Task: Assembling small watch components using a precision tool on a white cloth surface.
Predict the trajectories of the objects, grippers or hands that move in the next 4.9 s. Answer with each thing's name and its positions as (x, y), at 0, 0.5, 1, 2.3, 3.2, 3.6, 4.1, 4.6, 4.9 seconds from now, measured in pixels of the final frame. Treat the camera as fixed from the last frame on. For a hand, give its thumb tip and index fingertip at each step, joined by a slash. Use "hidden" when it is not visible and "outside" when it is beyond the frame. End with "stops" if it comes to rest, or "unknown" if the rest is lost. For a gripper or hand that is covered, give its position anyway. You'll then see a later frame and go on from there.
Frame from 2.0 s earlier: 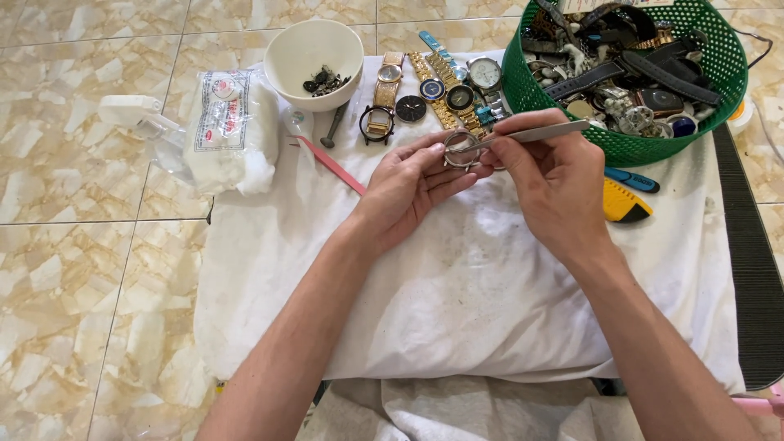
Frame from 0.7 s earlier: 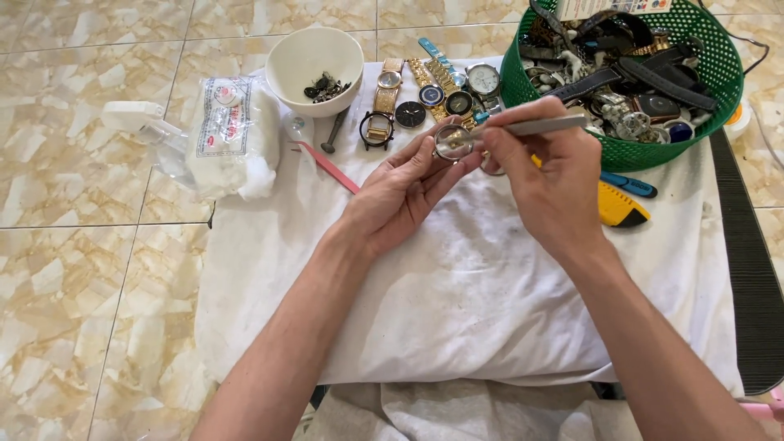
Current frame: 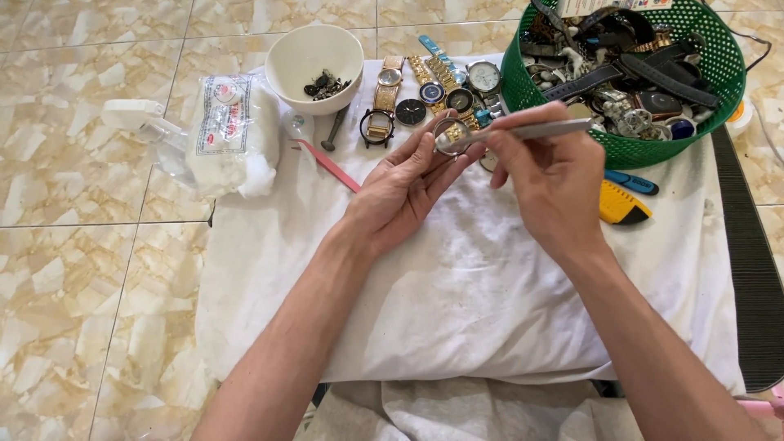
silver metal tweezers: (519, 134) (517, 127) (529, 133) (511, 137) (528, 120) (516, 125) (525, 135) stops
right hand: (487, 128)/(492, 125) (491, 126)/(494, 120) (503, 138)/(504, 134) (483, 129)/(481, 131) (497, 122)/(500, 119) (482, 131)/(491, 123) (493, 143)/(498, 137) (497, 128)/(497, 124) (489, 145)/(493, 137)

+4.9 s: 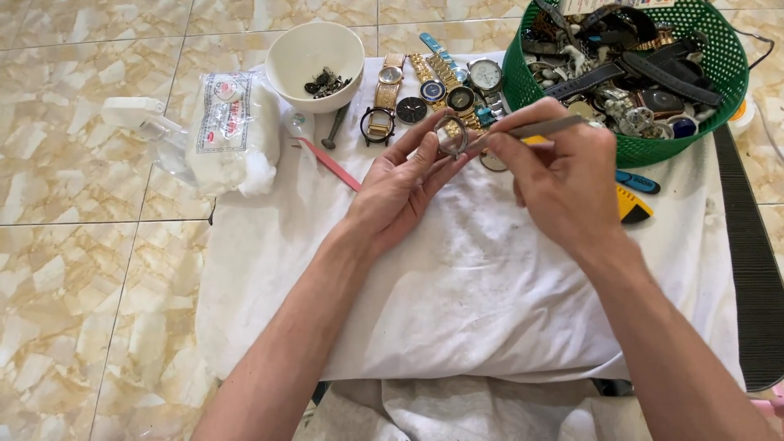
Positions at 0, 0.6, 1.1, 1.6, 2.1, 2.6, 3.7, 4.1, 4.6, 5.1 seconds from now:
silver metal tweezers: (524, 131) (513, 127) (518, 119) (527, 124) (515, 127) (506, 132) (508, 127) (504, 130) (503, 124) (494, 117)
left hand: (429, 138)/(447, 111) (426, 139)/(448, 113) (418, 134)/(442, 115) (423, 138)/(439, 114) stops
right hand: (490, 143)/(494, 135) (480, 135)/(484, 129) (489, 120)/(495, 119) (499, 125)/(503, 123) (488, 131)/(494, 129) (480, 137)/(485, 131) (483, 129)/(486, 124) (475, 133)/(478, 128) (481, 132)/(481, 129) (463, 127)/(467, 129)

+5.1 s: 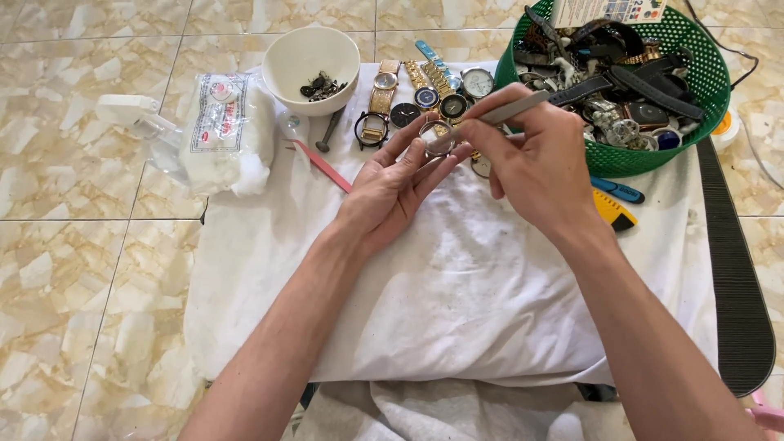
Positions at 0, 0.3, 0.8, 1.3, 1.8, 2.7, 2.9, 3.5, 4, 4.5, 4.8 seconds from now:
silver metal tweezers: (492, 118) (494, 120) (499, 114) (494, 114) (498, 130) (506, 110) (490, 126) (510, 118) stops
right hand: (461, 128)/(466, 130) (468, 130)/(470, 129) (474, 119)/(476, 119) (467, 121)/(469, 115) (466, 142)/(470, 136) (480, 116)/(477, 113) (455, 136)/(456, 134) (483, 130)/(486, 127) (484, 122)/(484, 121) (478, 125)/(482, 121) (487, 128)/(487, 128)

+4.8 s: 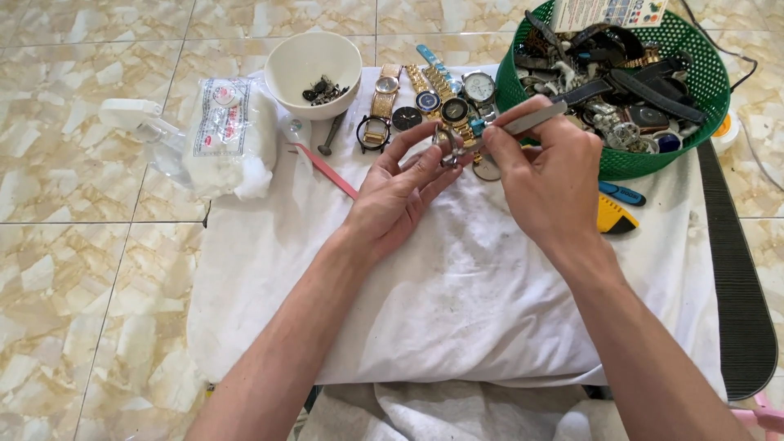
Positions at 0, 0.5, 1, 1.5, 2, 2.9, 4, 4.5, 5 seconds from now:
silver metal tweezers: (513, 127) (494, 130) (509, 118) (499, 120) (501, 133) (510, 126) (506, 103) (508, 103) (512, 101)
right hand: (492, 132)/(492, 132) (461, 135)/(463, 131) (483, 120)/(486, 117) (472, 126)/(475, 119) (479, 137)/(482, 133) (484, 127)/(490, 124) (478, 108)/(484, 105) (476, 109)/(486, 107) (487, 106)/(487, 106)

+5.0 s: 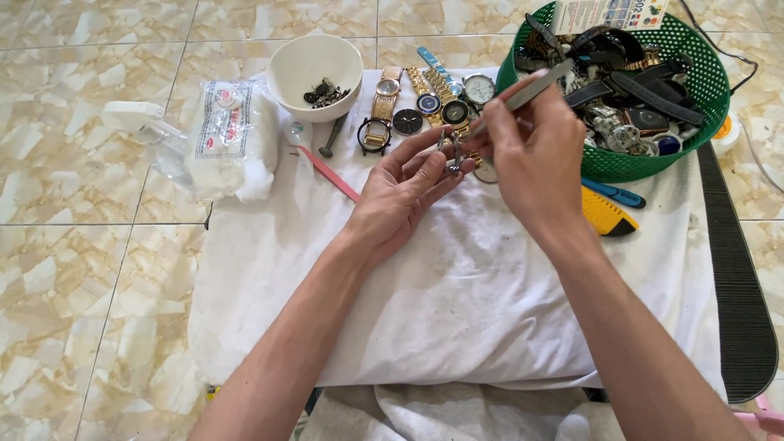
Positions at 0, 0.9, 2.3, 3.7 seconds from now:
silver metal tweezers: (514, 102) (511, 90) (507, 104) (502, 120)
right hand: (490, 107)/(490, 107) (488, 98)/(490, 98) (476, 111)/(485, 106) (473, 128)/(477, 121)

